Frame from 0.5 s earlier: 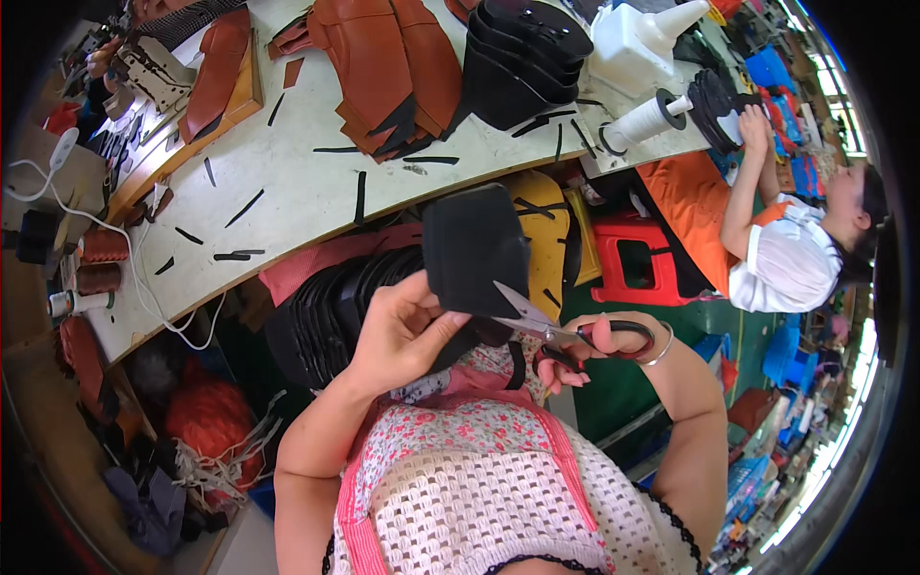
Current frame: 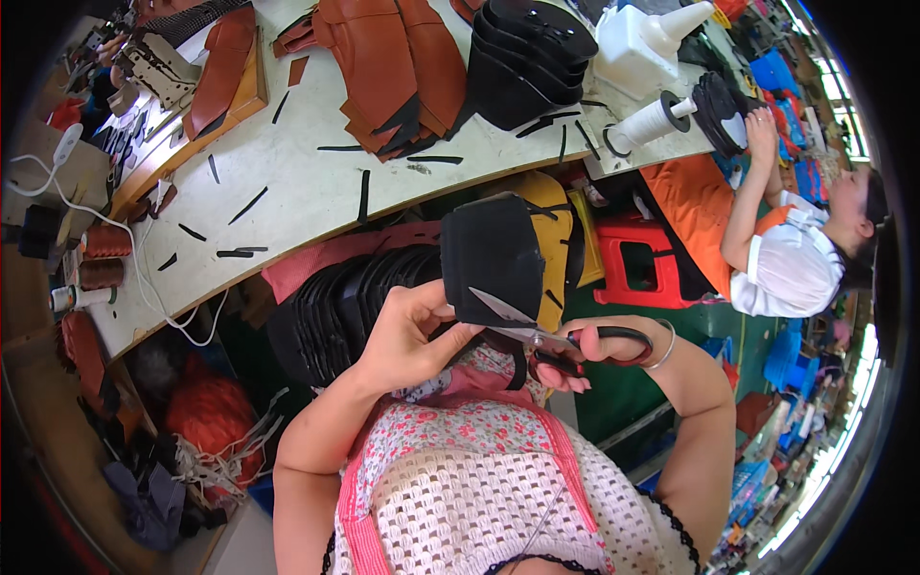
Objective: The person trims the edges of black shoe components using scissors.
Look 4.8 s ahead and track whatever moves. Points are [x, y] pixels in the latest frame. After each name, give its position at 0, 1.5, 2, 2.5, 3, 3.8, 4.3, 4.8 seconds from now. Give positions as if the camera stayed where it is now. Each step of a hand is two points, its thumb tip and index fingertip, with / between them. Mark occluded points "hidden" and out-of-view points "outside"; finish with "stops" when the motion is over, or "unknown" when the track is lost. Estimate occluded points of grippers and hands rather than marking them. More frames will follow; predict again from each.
scissors with red and black handles: [549, 339] [537, 307] [532, 302] [513, 285] [504, 287] [502, 284] [505, 302] [619, 107]
black leather shoe piece: [492, 260] [401, 192] [388, 192] [393, 193] [403, 193] [402, 197] [421, 205] [393, 263]
left hand: [478, 327]/[492, 304] [402, 268]/[402, 230] [391, 270]/[384, 223] [399, 263]/[399, 223] [413, 272]/[422, 234] [415, 274]/[423, 243] [437, 281]/[446, 261] [496, 326]/[512, 311]
right hand: [601, 333]/[566, 381] [615, 306]/[534, 360] [611, 295]/[537, 352] [588, 279]/[544, 335] [571, 281]/[529, 335] [560, 283]/[551, 328] [546, 298]/[555, 357] [548, 255]/[552, 173]

